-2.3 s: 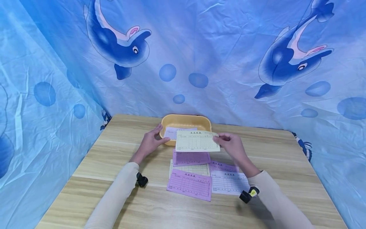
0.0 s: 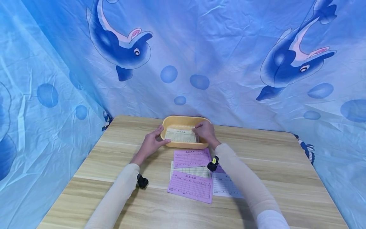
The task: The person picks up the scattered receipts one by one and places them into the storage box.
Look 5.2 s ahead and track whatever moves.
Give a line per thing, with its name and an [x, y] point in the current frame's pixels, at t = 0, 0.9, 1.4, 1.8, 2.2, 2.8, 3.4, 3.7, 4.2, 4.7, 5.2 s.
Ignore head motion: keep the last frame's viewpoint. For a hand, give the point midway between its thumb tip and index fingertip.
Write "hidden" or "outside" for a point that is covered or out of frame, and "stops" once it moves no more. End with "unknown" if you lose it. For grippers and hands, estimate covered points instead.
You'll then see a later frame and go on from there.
pink receipt: [190, 186] [190, 186] [190, 186] [190, 186] [190, 186] [190, 186] [190, 187] [191, 186] [193, 183] [193, 178] [193, 169]
right hand: [190, 130] [207, 133] [216, 156] [213, 172] [209, 181] [207, 184] [205, 185] [205, 185] [207, 178] [207, 173] [208, 163]

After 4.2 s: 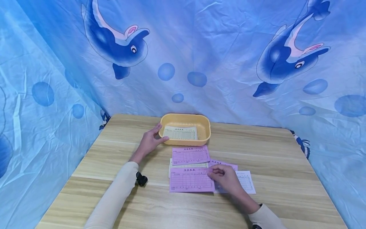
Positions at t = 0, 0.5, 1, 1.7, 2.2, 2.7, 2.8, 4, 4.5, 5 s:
pink receipt: [192, 180] [192, 175] [192, 166] [194, 146] [191, 132] [190, 125] [189, 125] [180, 132] stops
right hand: [205, 174] [205, 170] [206, 160] [208, 141] [205, 128] [202, 122] [201, 122] [189, 126] [192, 125] [204, 128]

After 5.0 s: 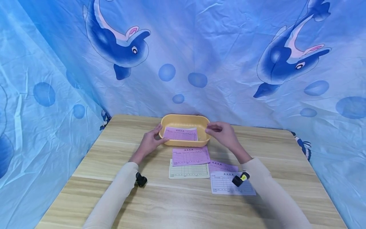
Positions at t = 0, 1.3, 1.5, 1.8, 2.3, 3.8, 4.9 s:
white receipt: [230, 183] [230, 183] [230, 183] [230, 183] [233, 181] [234, 178] [228, 158]
right hand: [204, 129] [246, 164] [247, 168] [247, 172] [246, 176] [250, 175] [244, 157]

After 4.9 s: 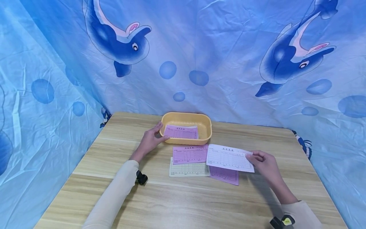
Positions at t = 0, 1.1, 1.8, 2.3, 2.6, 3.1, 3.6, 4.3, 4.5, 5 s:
white receipt: [230, 158] [211, 136] [200, 125] [189, 124] [183, 125] [181, 129] [180, 132] stops
right hand: [245, 155] [226, 132] [214, 120] [201, 118] [195, 119] [190, 123] [189, 124] [200, 120] [205, 123] [219, 138]

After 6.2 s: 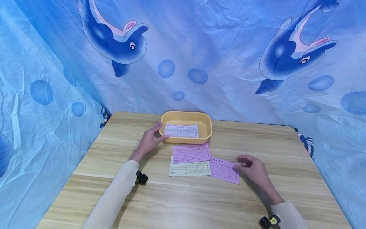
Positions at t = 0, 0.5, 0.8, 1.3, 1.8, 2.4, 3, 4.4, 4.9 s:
pink receipt: [224, 171] [225, 171] [224, 171] [225, 169] [226, 168] [231, 166] [236, 162] [204, 130] [194, 124]
right hand: [234, 164] [233, 166] [234, 166] [234, 164] [237, 160] [245, 156] [252, 152] [218, 122] [207, 115]

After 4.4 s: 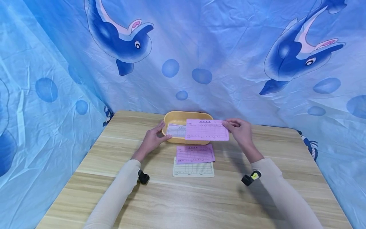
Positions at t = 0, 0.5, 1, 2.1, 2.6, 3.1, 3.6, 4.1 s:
pink receipt: [207, 130] [197, 124] [188, 125] [185, 131] stops
right hand: [222, 122] [210, 115] [200, 117] [195, 122] [207, 123] [215, 133] [212, 143] [210, 145]

